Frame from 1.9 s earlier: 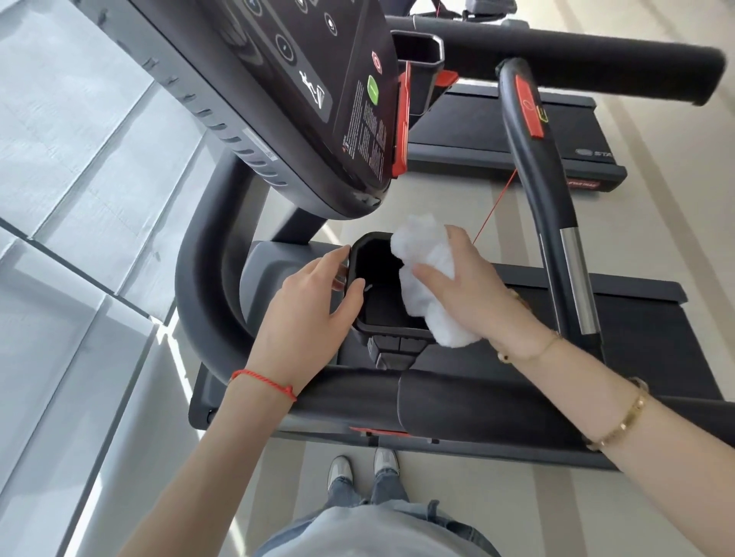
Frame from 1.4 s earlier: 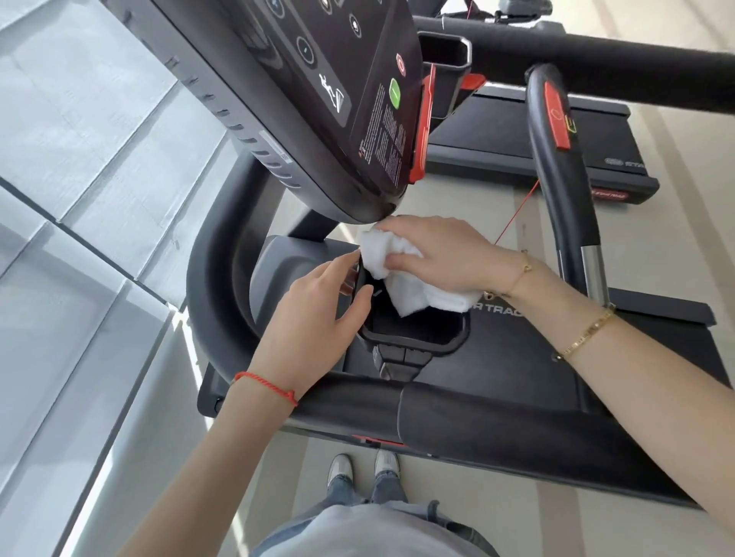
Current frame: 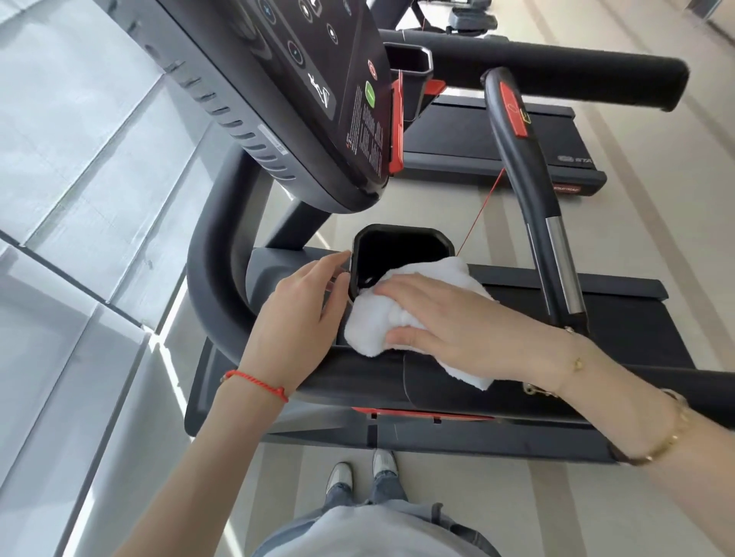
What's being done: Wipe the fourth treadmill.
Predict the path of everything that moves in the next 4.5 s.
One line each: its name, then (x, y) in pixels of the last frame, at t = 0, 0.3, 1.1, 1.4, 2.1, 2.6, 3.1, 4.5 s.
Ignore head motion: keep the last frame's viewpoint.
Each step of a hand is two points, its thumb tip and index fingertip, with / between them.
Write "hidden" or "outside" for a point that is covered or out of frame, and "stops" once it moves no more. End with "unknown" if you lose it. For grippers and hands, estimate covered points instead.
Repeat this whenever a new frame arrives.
white towel: (413, 310) (434, 311) (450, 376) (502, 385) outside outside outside (646, 399)
left hand: (341, 276)/(348, 250) (347, 280)/(350, 253) (372, 319)/(383, 292) (413, 346)/(426, 326) (646, 379)/(638, 363) outside outside (541, 372)/(533, 366)
right hand: (383, 328)/(375, 292) (409, 333)/(398, 302) (426, 379)/(422, 331) (493, 359)/(492, 346) outside outside outside (644, 386)/(612, 353)

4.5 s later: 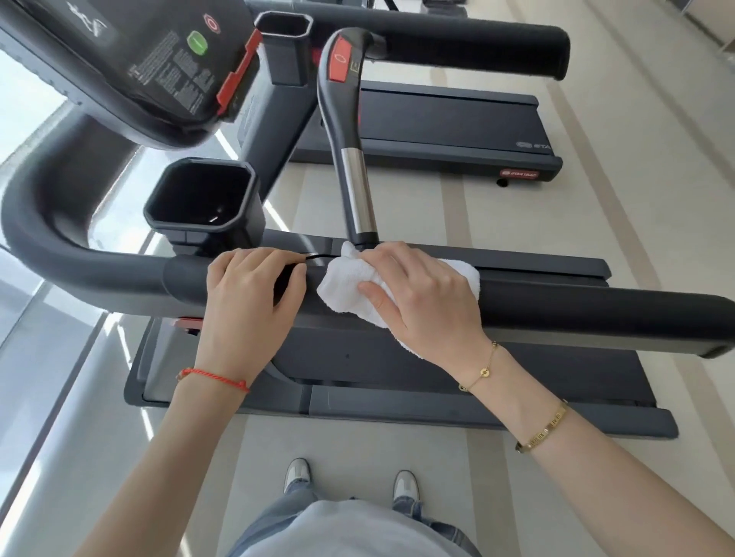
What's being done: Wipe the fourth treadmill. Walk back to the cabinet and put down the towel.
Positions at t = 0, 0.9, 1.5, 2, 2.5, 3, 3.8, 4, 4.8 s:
white towel: (385, 289) (273, 297) (508, 545) outside outside outside outside outside outside
left hand: (292, 267)/(299, 267) (178, 280)/(197, 258) (401, 421)/(420, 407) outside outside outside outside outside outside
right hand: (366, 272)/(369, 255) (237, 296)/(262, 257) (488, 527)/(525, 497) outside outside outside outside outside outside

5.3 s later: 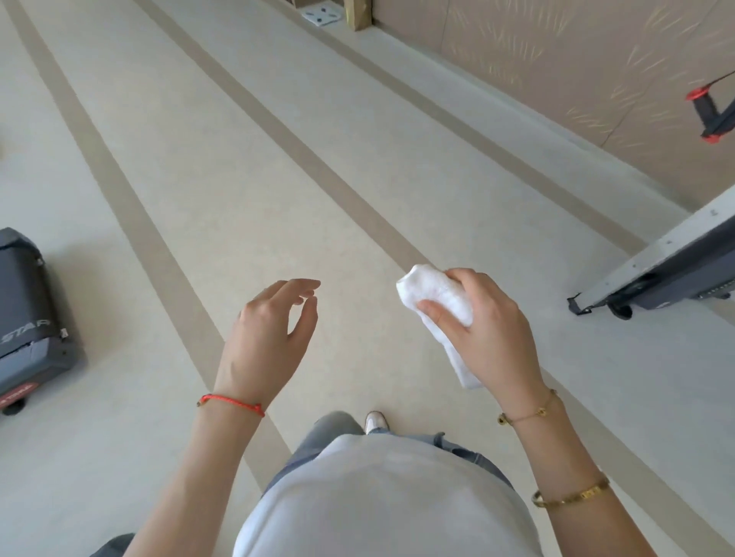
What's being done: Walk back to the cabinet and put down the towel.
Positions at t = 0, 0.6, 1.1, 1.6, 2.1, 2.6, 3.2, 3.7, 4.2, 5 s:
white towel: (440, 308) (364, 104) (338, 26) outside outside outside outside outside outside outside
left hand: (306, 302)/(317, 288) (282, 103)/(287, 99) (273, 19)/(277, 20) outside outside outside outside outside outside outside
right hand: (426, 301)/(443, 287) (354, 96)/(366, 97) (330, 18)/(340, 23) outside outside outside outside outside outside outside

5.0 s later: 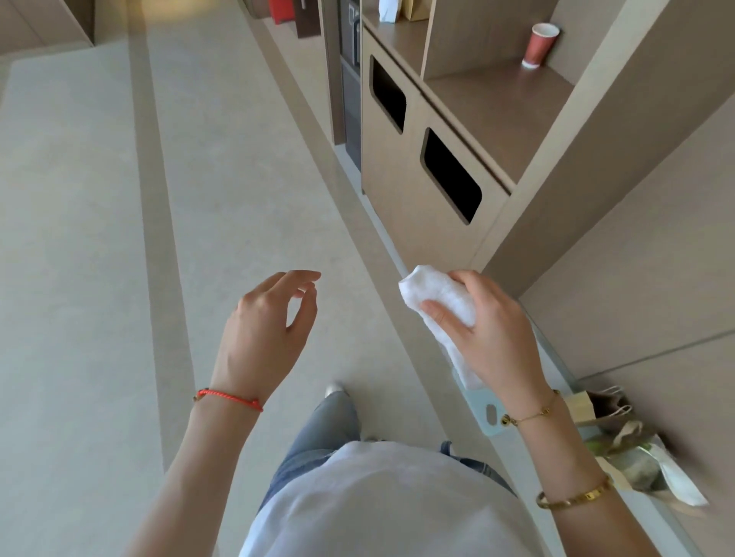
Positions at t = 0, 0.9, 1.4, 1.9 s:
white towel: (441, 310) (435, 100) (496, 96) (506, 117)
left hand: (305, 292)/(317, 279) (373, 51)/(384, 48) (438, 41)/(447, 41) (465, 51)/(475, 54)
right hand: (427, 301)/(445, 285) (427, 86)/(450, 92) (490, 83)/(509, 87) (496, 108)/(514, 109)

